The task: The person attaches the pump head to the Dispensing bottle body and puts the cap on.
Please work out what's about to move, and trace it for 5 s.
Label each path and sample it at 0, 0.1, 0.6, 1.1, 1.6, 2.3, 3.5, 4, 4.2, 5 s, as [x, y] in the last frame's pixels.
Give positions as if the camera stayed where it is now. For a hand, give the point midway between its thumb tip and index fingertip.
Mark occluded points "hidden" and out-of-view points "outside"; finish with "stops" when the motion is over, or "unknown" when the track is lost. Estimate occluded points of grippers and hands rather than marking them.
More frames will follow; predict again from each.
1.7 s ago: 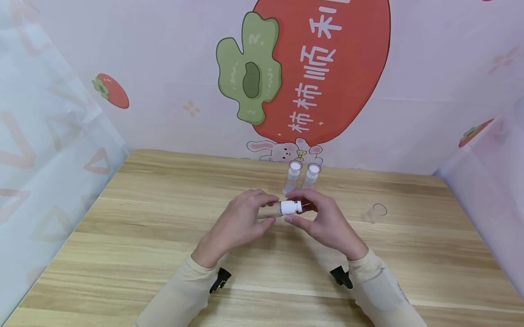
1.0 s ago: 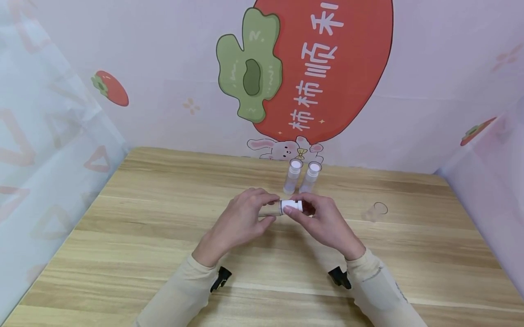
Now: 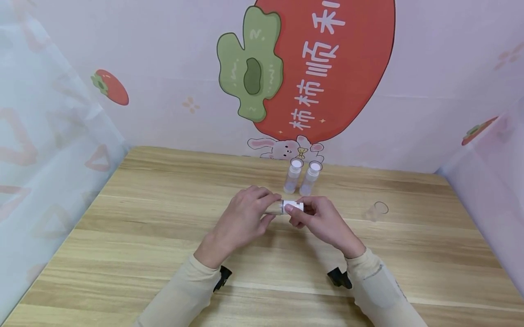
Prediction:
clear dispensing bottle body: [269, 208] [270, 208] [269, 207] [266, 206] [263, 203] stops
white pump head: [293, 206] [293, 206] [292, 206] [288, 203] [285, 197] [282, 192] stops
left hand: [274, 209] [274, 209] [273, 208] [270, 207] [268, 204] stops
right hand: [285, 215] [285, 214] [285, 214] [296, 211] [314, 203] [340, 196] [368, 202] [363, 207] [363, 210] [364, 212]

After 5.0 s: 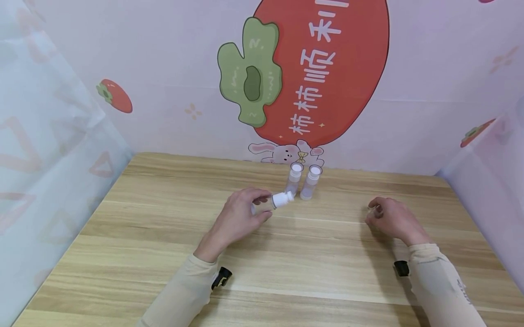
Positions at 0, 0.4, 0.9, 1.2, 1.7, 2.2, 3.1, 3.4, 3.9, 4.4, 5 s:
white pump head: [282, 199] [282, 198] [282, 199] [283, 199] [282, 199] [284, 200] [286, 202] [286, 202] [286, 203] [288, 207] [288, 208]
clear plastic cap: [374, 213] [374, 214] [370, 214] [366, 212] [356, 210] [343, 209] [319, 207] [316, 208] [315, 207] [313, 207] [311, 208]
right hand: [365, 215] [366, 215] [360, 214] [354, 212] [345, 211] [332, 210] [308, 208] [306, 208] [305, 207] [302, 208] [300, 209]

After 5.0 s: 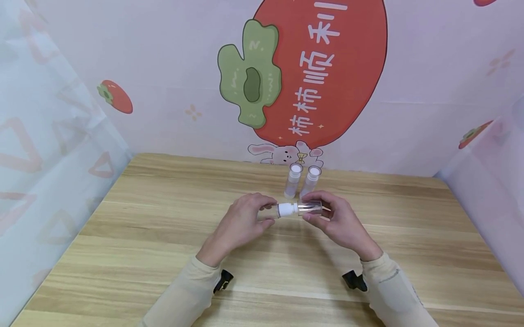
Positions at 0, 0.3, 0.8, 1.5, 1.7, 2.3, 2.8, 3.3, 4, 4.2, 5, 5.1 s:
clear dispensing bottle body: [267, 213] [269, 214] [271, 215] [275, 217] [275, 216] [276, 216] [276, 215] [277, 215] [278, 216] [278, 217] [274, 212] [273, 212]
white pump head: [287, 209] [290, 211] [292, 213] [296, 215] [297, 214] [298, 213] [298, 213] [299, 214] [300, 214] [300, 215] [296, 209] [295, 208]
clear plastic cap: [309, 208] [308, 210] [304, 212] [300, 215] [299, 214] [300, 213] [299, 213] [301, 214] [301, 214] [301, 215] [298, 209] [297, 208]
left hand: [272, 215] [275, 217] [276, 218] [279, 220] [280, 219] [279, 219] [279, 218] [282, 219] [283, 219] [283, 219] [278, 215] [277, 214]
right hand: [299, 210] [296, 212] [293, 215] [289, 218] [290, 217] [291, 216] [290, 217] [291, 217] [291, 218] [291, 218] [299, 211] [301, 209]

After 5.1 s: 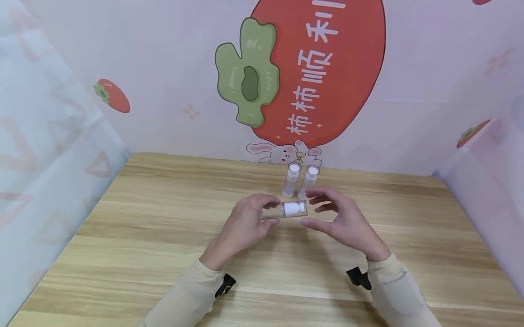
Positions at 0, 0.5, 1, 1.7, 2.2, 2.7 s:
clear dispensing bottle body: [272, 212] [264, 205] [256, 198] [255, 190] [262, 187] [266, 187]
white pump head: [294, 208] [285, 199] [272, 186] [258, 173] [264, 172] [268, 172]
clear plastic cap: [296, 208] [288, 198] [274, 184] [259, 172] [264, 171] [268, 170]
left hand: [276, 214] [270, 206] [261, 197] [255, 186] [261, 182] [266, 182]
right hand: [300, 209] [302, 210] [303, 210] [302, 217] [301, 222] [299, 226]

